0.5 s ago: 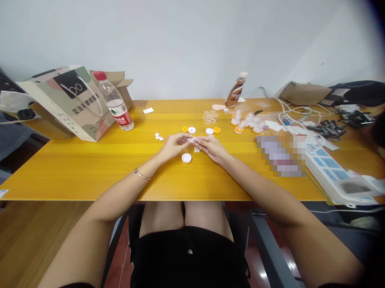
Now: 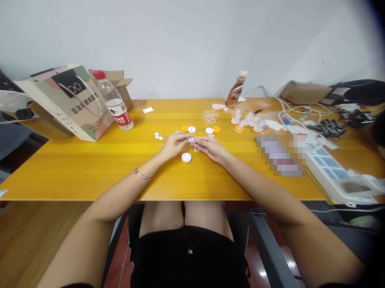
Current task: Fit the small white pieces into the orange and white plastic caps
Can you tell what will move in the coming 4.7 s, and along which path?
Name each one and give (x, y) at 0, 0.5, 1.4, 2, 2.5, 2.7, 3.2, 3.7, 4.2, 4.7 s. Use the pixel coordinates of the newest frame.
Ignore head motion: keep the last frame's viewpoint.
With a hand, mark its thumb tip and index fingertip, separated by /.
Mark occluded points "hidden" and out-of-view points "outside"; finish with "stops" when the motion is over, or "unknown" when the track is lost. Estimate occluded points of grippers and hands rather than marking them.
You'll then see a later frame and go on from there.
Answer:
round white plastic cap: (186, 158) (186, 158) (187, 158) (188, 156) (190, 153) (191, 152) (191, 143) stops
small white plastic piece: (192, 140) (191, 139) (187, 152) (188, 152) (191, 151) (191, 150) (191, 141) hidden hidden hidden
clear plastic dome cover: hidden hidden hidden hidden hidden (210, 117) (192, 118) (189, 141) stops
left hand: (190, 141)/(194, 137) (192, 141)/(192, 136) (187, 154)/(188, 155) (190, 154)/(190, 153) (206, 123)/(211, 111) (207, 123)/(210, 115) (195, 118)/(193, 112) (190, 142)/(187, 136) (190, 141)/(191, 137) (187, 146)/(193, 139)
right hand: (194, 139)/(193, 139) (194, 140)/(195, 140) (185, 163)/(190, 155) (186, 161)/(190, 155) (190, 160)/(188, 152) (191, 160)/(186, 150) (190, 151)/(187, 142) (188, 148)/(186, 145) (189, 150)/(185, 148) (187, 151)/(185, 150)

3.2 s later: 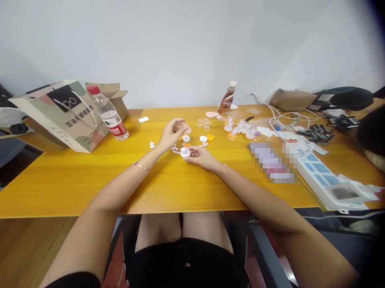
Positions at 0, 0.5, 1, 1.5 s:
clear plastic dome cover: (185, 128) (182, 150) stops
left hand: (188, 128)/(185, 122) (183, 152)/(180, 146) (182, 152)/(184, 147) (180, 156)/(186, 149)
right hand: (183, 160)/(181, 152) (181, 158)/(180, 154) (182, 160)/(179, 157) (180, 161)/(179, 159)

